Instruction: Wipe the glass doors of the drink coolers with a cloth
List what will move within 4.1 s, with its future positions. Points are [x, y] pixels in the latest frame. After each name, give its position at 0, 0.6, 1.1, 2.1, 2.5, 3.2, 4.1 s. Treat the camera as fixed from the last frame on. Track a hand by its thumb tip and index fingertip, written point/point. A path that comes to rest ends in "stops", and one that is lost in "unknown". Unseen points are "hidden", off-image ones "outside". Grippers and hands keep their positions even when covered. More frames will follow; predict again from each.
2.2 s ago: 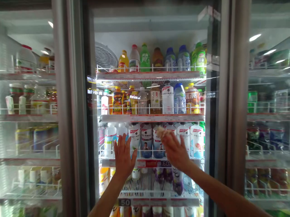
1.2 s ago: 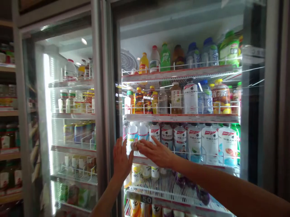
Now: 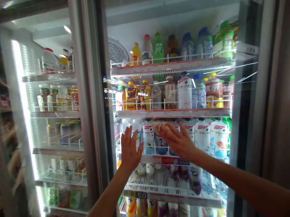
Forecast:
beige patterned cloth: [161, 128] [194, 140] [222, 125] [187, 135] [135, 131] [160, 139] [153, 130]
left hand: [140, 142]/[138, 130] [163, 142]/[164, 131] [173, 144]/[173, 131] [195, 137]/[186, 123] [143, 129]/[136, 119] [160, 143]/[163, 132] [157, 130]/[157, 119]
right hand: [170, 140]/[159, 134] [206, 151]/[195, 144] [223, 140]/[220, 131] [193, 144]/[194, 128] [204, 135]/[205, 121] [202, 138]/[204, 126] [204, 136]/[205, 125]

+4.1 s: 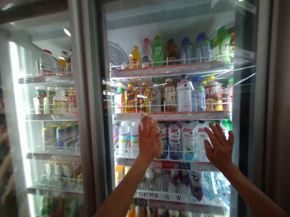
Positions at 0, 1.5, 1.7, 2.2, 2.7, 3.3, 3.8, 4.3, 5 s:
beige patterned cloth: [153, 134] [128, 121] [178, 136] [153, 151] [155, 144] [174, 130] [177, 124] [178, 122] [212, 115]
left hand: [157, 133]/[157, 122] [135, 119]/[128, 108] [178, 148]/[185, 139] [157, 155]/[159, 145] [158, 148]/[161, 139] [175, 136]/[180, 126] [177, 129]/[183, 119] [182, 126]/[185, 112] [158, 132]/[152, 117]
right hand: [205, 140]/[206, 128] [207, 139]/[211, 126] [207, 138]/[211, 127] [207, 139]/[211, 127] [205, 139]/[210, 127] [207, 140]/[210, 128] [207, 140]/[211, 128] [201, 138]/[206, 124] [205, 119]/[214, 106]

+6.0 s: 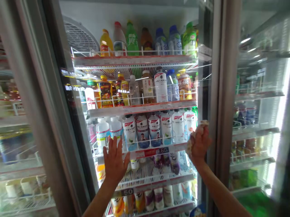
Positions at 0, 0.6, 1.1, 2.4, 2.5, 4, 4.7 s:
beige patterned cloth: [197, 137] [155, 143] hidden [177, 139] [193, 136] [177, 127] [167, 140]
left hand: [128, 151]/[121, 140] [122, 156]/[111, 147] [121, 157]/[111, 147] [122, 162]/[113, 151] [123, 162]/[113, 152] [122, 162]/[112, 152] [120, 164]/[112, 153]
right hand: [190, 136]/[198, 127] [157, 149]/[154, 140] unknown

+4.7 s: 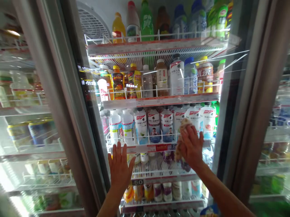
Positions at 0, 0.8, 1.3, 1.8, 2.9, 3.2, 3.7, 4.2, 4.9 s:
beige patterned cloth: [183, 136] [212, 113] [161, 121] [133, 135] [137, 121] [107, 114] [101, 109] [98, 114] [152, 115]
left hand: [133, 156]/[126, 145] [136, 155]/[128, 144] [176, 135]/[174, 121] [138, 142]/[137, 132] [139, 129]/[140, 119] [124, 119]/[119, 108] [120, 114]/[114, 104] [117, 114]/[110, 104] [154, 123]/[156, 113]
right hand: [189, 137]/[192, 126] [202, 116]/[215, 104] [186, 136]/[194, 122] [193, 133]/[196, 121] [192, 131]/[194, 121] stops

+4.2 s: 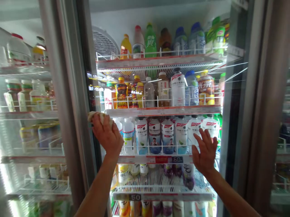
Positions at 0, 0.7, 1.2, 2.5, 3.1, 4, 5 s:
beige patterned cloth: [100, 122] [152, 126] [139, 121] [217, 122] [182, 113] [205, 83] [204, 63]
left hand: [118, 123]/[112, 114] [153, 134]/[156, 124] [145, 129]/[146, 119] [132, 137]/[124, 126] [131, 137]/[124, 126] [120, 120]/[109, 107] [114, 96]/[104, 82]
right hand: [193, 145]/[193, 134] [193, 145]/[194, 134] [193, 145]/[193, 135] [209, 126]/[221, 114] [179, 119]/[180, 105] [194, 91]/[203, 74] [191, 66]/[200, 47]

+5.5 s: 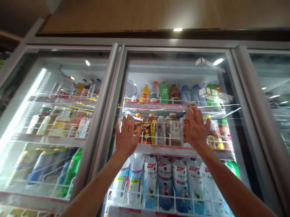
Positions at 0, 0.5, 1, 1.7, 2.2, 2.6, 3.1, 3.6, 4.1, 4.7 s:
beige patterned cloth: [188, 119] [173, 112] [153, 120] [178, 136] [190, 146] [217, 143] [219, 146] [212, 152] [212, 159] [200, 178]
left hand: [139, 131]/[133, 119] [133, 138]/[129, 125] [124, 138]/[121, 124] [137, 137]/[130, 125] [137, 137]/[131, 124] [137, 137]/[130, 125] [138, 143]/[132, 129] [139, 147]/[133, 133] [137, 160]/[135, 145] [137, 160]/[134, 145]
right hand: [181, 123]/[182, 111] [167, 117]/[167, 105] [148, 126]/[144, 115] [187, 142]/[184, 130] [195, 151]/[193, 137] [211, 147]/[215, 135] [211, 151]/[213, 138] [203, 158]/[205, 144] [202, 166]/[204, 152] [199, 187]/[200, 171]

